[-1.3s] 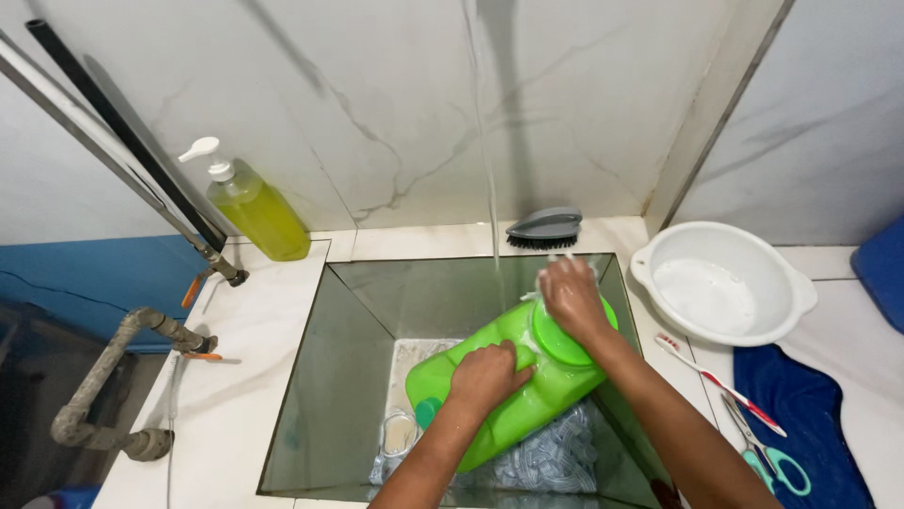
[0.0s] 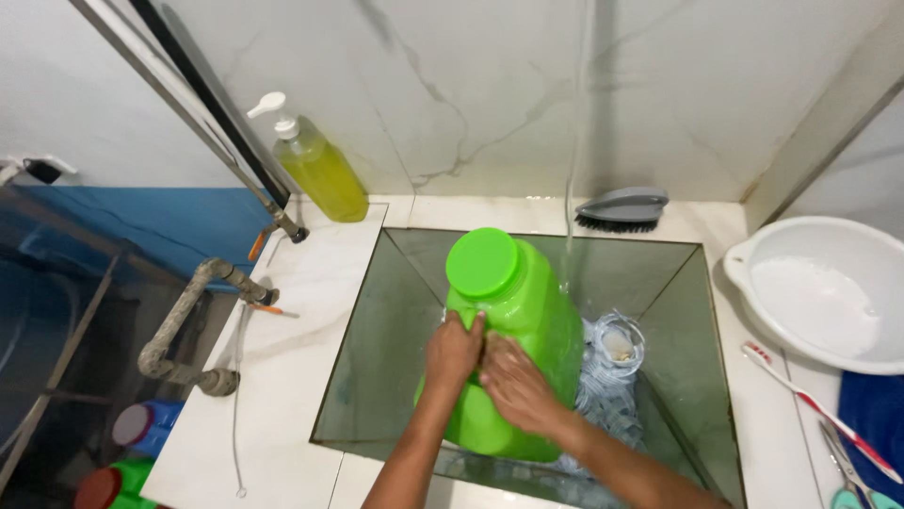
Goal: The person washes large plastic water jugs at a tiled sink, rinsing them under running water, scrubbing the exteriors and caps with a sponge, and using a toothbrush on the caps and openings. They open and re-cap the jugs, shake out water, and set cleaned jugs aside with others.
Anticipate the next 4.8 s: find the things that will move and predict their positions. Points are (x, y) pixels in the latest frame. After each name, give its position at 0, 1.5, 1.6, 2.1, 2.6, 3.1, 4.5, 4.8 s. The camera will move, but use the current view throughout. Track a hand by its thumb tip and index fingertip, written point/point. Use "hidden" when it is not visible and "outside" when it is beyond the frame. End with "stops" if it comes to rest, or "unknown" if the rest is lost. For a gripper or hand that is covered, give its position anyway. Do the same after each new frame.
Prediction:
green plastic water jug: (511, 353) (482, 366) (485, 364) (502, 373) (518, 364) (504, 369) (492, 369) (511, 367)
yellow sponge: hidden (578, 370) (534, 379) (554, 360) (574, 341) (546, 255) (546, 345) (560, 338)
left hand: (486, 315)/(462, 323) (420, 323)/(402, 333) (427, 315)/(410, 325) (462, 346)/(459, 337) (484, 289)/(459, 256) (487, 312)/(468, 280) (468, 287)/(445, 276) (514, 297)/(488, 266)
right hand: (485, 366)/(484, 343) (563, 351)/(568, 357) (526, 375)/(543, 364) (575, 297)/(568, 311) (564, 326)/(560, 327) (515, 253)/(518, 266) (531, 355)/(558, 329) (487, 329)/(481, 309)

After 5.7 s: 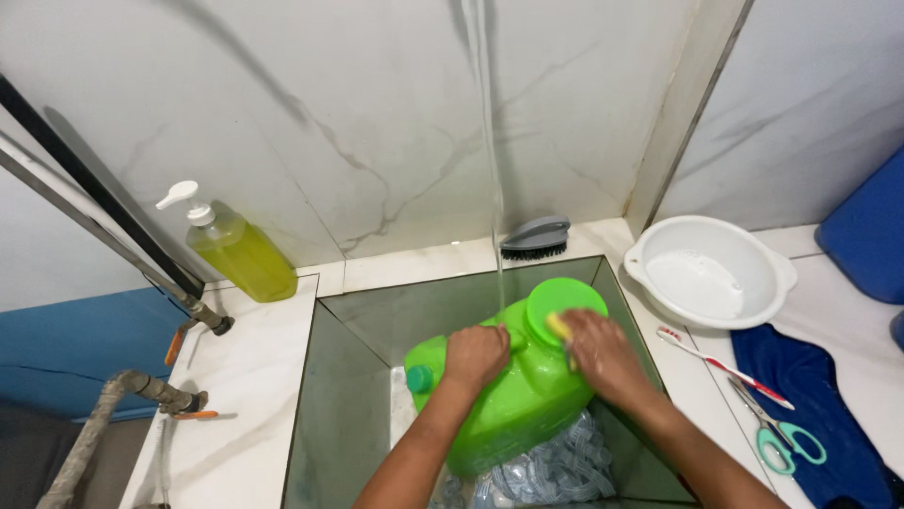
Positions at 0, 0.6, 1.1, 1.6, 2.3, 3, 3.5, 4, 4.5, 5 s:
green plastic water jug: (506, 379) (512, 395) (513, 370) (502, 390) (476, 387) (521, 368) (528, 367) (506, 378) (510, 376) (522, 380)
yellow sponge: (561, 327) (551, 346) (543, 361) (705, 286) stops
red and white toothbrush: (726, 368) (726, 368) (726, 368) (726, 368) (726, 368) (726, 368) (726, 368) (726, 368) (712, 355) (648, 392)
left hand: (503, 326)/(492, 349) (495, 355)/(485, 376) (506, 319)/(500, 344) (473, 330)/(469, 356) (424, 341)/(423, 367) (526, 310)/(509, 298) (525, 307)/(525, 297) (516, 329)/(493, 317) (520, 350)/(494, 334) (542, 354)/(515, 336)
right hand: (568, 346)/(558, 317) (537, 322)/(543, 325) (557, 361)/(551, 351) (498, 258)/(493, 272) (502, 262)/(502, 275) (502, 250)/(491, 261) (509, 252)/(505, 263) (493, 238)/(488, 248) (729, 348)/(728, 338) (666, 407)/(643, 374)

